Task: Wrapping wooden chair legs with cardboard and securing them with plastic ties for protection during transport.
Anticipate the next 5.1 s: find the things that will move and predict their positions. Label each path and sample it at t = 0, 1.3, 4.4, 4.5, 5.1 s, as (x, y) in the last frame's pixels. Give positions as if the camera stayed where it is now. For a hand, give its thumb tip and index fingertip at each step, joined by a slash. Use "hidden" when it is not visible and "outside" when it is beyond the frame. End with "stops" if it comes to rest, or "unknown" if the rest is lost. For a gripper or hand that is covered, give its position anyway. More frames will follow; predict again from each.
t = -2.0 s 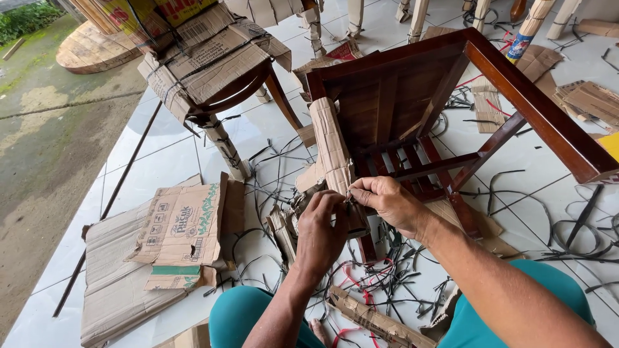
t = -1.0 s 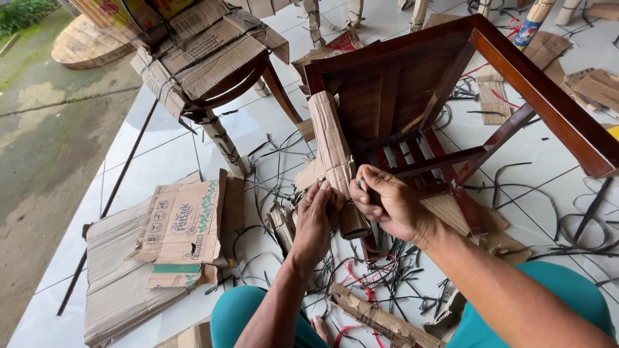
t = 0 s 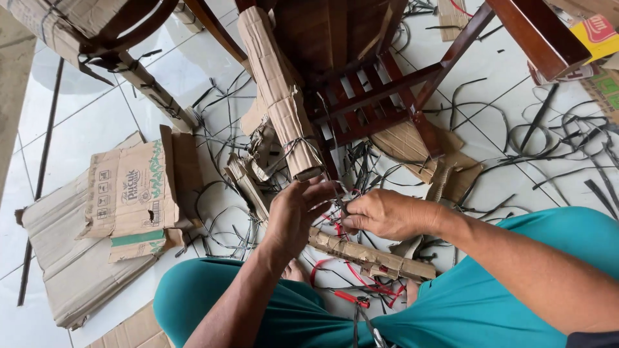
black plastic tie: (302, 145) (574, 250) stops
right hand: (350, 221)/(358, 232) (414, 190)/(406, 178) unknown

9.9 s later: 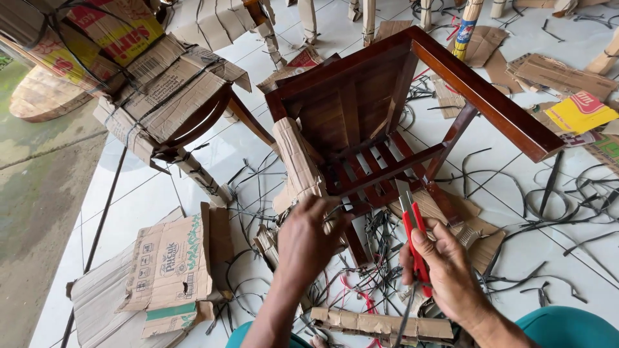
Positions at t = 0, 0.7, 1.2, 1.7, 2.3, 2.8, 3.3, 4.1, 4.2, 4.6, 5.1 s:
red utility knife: (415, 237) (344, 231) (408, 182) (425, 230) (427, 255) (395, 316) (362, 282) hidden hidden hidden hidden
rolled brown cardboard sleeve: (302, 174) (302, 174) (302, 174) (306, 192) (312, 202) (317, 201) (316, 200) (315, 206) (314, 205) (322, 212) (320, 213)
dark red wooden chair: (377, 129) (377, 129) (377, 129) (377, 129) (369, 136) (374, 134) (372, 126) (355, 129) (355, 126) (359, 130) (354, 134)
black plastic tie: (323, 215) (318, 204) (326, 236) stops
left hand: (349, 222)/(339, 207) (320, 202)/(321, 203) (277, 201)/(281, 209) (333, 208)/(329, 217) (330, 223)/(321, 231) (301, 172)/(305, 179) (285, 163)/(296, 174) (280, 158)/(301, 168) (282, 154)/(296, 164) (284, 157)/(294, 161) (285, 148)/(296, 160)
right hand: (418, 240)/(402, 223) (354, 242)/(350, 217) (415, 194)/(422, 179) (404, 231)/(408, 237) (416, 265)/(419, 271) (402, 334)/(407, 328) (340, 193)/(340, 193) (297, 165)/(300, 185) (298, 166)/(301, 183) (294, 156)/(304, 150) (288, 145)/(299, 165)

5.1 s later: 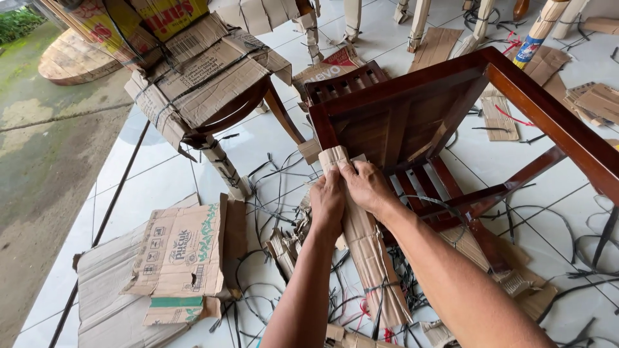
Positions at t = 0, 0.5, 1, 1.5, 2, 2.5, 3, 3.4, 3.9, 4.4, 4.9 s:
dark red wooden chair: (418, 155) (424, 148) (429, 148) (419, 150) stops
black plastic tie: (431, 200) (431, 200) (431, 200) (431, 200) (444, 198) (427, 152) (368, 176) (355, 169) (333, 161) (346, 150) (343, 157)
left hand: (334, 159)/(343, 173) (341, 156)/(338, 171) (359, 166)/(328, 150) (362, 147)/(318, 148) (359, 160)/(354, 162) (356, 159)/(352, 166) (347, 156)/(341, 168) (332, 150)/(325, 160) (327, 152)/(317, 158) (335, 153)/(329, 145) (354, 164)/(353, 163)
right hand: (339, 157)/(345, 178) (353, 159)/(363, 158) (362, 168)/(360, 171) (349, 177)/(350, 170) (439, 179)/(437, 169) (438, 165)/(428, 166) (375, 177)/(368, 180) (352, 169)/(350, 175) (340, 160)/(342, 173) (352, 153)/(354, 144) (350, 144)/(345, 134)

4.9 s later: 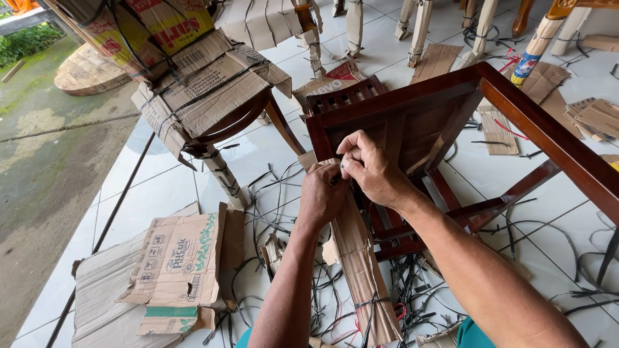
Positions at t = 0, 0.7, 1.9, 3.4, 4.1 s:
black plastic tie: (339, 172) (342, 160) (341, 174) (326, 179) (337, 171)
left hand: (349, 179)/(349, 177) (335, 161)/(344, 171) (330, 169)/(339, 164) (302, 159)/(317, 175) (337, 178)/(337, 172)
right hand: (345, 159)/(340, 149) (344, 167)/(341, 167) (340, 160)/(344, 170) (340, 161)/(340, 162) (337, 156)/(334, 164)

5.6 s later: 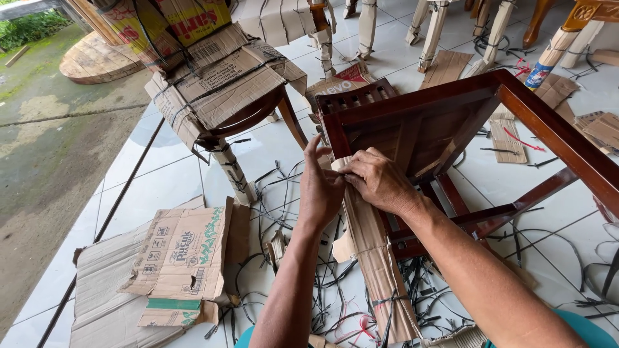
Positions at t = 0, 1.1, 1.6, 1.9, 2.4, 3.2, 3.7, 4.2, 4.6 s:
black plastic tie: (340, 174) (342, 176) (343, 176) (348, 174) (351, 174) (357, 174) (342, 182) (308, 180) (307, 181)
left hand: (337, 183)/(318, 136) (348, 181)/(341, 173) (342, 179)/(338, 178) (334, 182)/(332, 181) (334, 185)/(336, 181) (344, 165)/(342, 176) (350, 177)/(351, 171) (311, 172)/(325, 177) (311, 172)/(329, 176)
right hand: (345, 177)/(345, 175) (346, 169)/(345, 173) (348, 173)/(349, 171) (362, 173)/(364, 171) (373, 143)/(373, 164) (372, 123)/(377, 143) (342, 164)/(353, 179) (447, 231)/(447, 245) outside

